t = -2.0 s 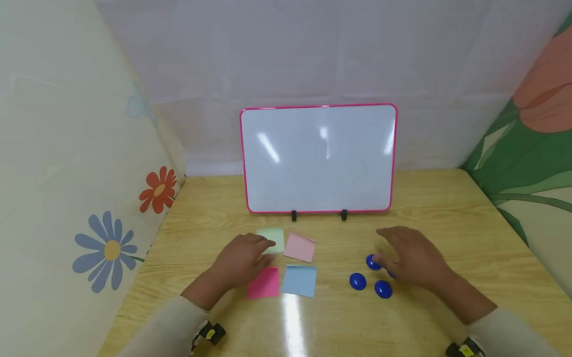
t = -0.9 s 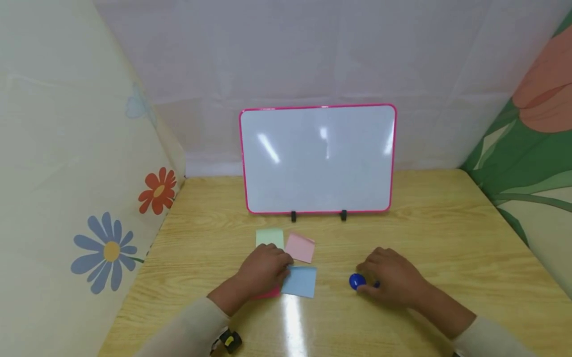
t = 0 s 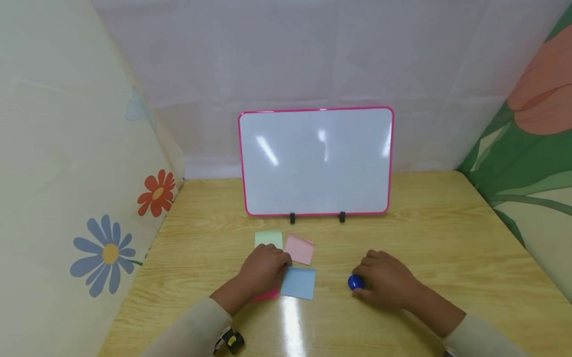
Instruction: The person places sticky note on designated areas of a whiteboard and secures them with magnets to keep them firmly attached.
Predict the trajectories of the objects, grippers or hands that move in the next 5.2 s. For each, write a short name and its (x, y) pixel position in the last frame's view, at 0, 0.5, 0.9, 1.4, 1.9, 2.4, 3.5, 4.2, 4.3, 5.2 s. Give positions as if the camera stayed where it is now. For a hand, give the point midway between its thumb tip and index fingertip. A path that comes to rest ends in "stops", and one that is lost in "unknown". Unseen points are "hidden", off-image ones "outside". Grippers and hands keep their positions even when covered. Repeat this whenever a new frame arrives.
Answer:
light blue sticky note: (299, 283) (298, 281) (300, 272) (311, 251) (321, 234) (327, 224) (339, 209) (343, 206) stops
round blue magnet: (356, 283) (357, 282) (356, 277) (361, 254) (365, 234) (366, 223) (360, 206) (360, 201) (358, 199) (354, 196)
left hand: (278, 268) (278, 265) (279, 256) (288, 236) (295, 222) (304, 211) (316, 197) (320, 194) (321, 194) (325, 191)
right hand: (344, 285) (346, 284) (345, 279) (350, 256) (355, 236) (354, 225) (349, 209) (349, 202) (348, 200) (344, 197)

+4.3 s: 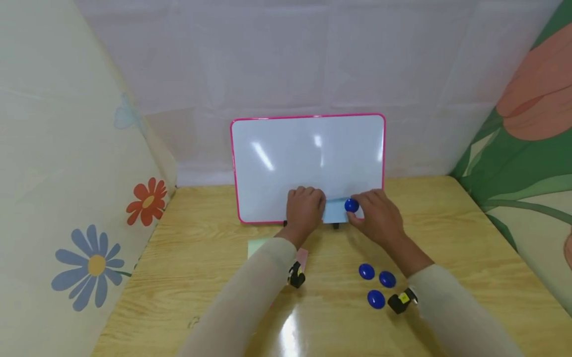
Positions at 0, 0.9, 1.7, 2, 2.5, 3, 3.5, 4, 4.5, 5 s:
round blue magnet: (351, 205) (347, 202) (345, 198) (346, 198) (344, 196) stops
right hand: (341, 206) (337, 203) (336, 197) (336, 197) (334, 195) (333, 194) (332, 193) (332, 192) (337, 194) (349, 201)

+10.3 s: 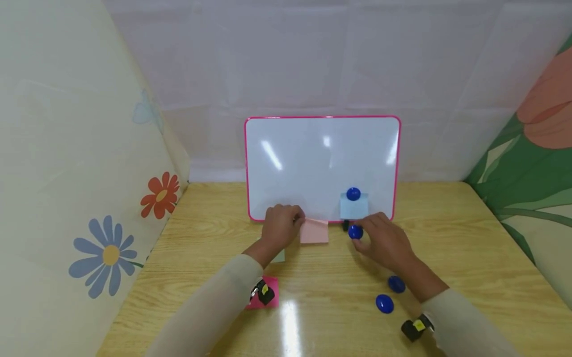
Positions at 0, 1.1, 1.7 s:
pale pink sticky note: (314, 231) (315, 220) (316, 216)
round blue magnet: (355, 231) (342, 221) (338, 219)
left hand: (294, 219) (296, 208) (296, 205)
right hand: (344, 232) (333, 223) (328, 220)

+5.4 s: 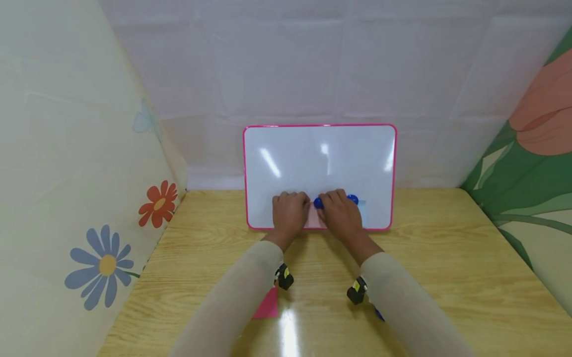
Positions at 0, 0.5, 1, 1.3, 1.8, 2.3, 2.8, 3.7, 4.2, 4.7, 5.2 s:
left hand: (299, 202) (299, 202) (296, 202) (295, 211) (287, 228) (275, 236) (260, 240) (251, 246) stops
right hand: (310, 203) (309, 202) (318, 204) (328, 208) (337, 220) (340, 233) (346, 244) (360, 258) (369, 265) (377, 272) (382, 280)

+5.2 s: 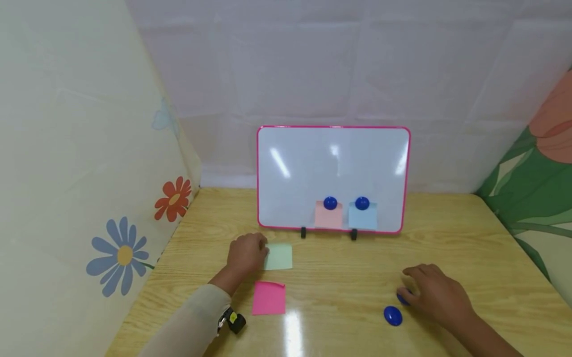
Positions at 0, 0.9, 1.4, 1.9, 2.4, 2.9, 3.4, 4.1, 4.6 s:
light green sticky note: (279, 257) (279, 257) (280, 258) (281, 255) (282, 253) (282, 249) (284, 241) (285, 236) (286, 231)
round blue magnet: (404, 297) (405, 295) (405, 295) (405, 295) (404, 293) (397, 280) (381, 266) (362, 248) (349, 238)
left hand: (257, 246) (256, 248) (255, 250) (255, 247) (258, 241) (260, 236) (262, 229) (264, 224) (265, 220)
right hand: (391, 283) (392, 299) (392, 300) (392, 299) (391, 294) (384, 280) (369, 266) (350, 249) (338, 240)

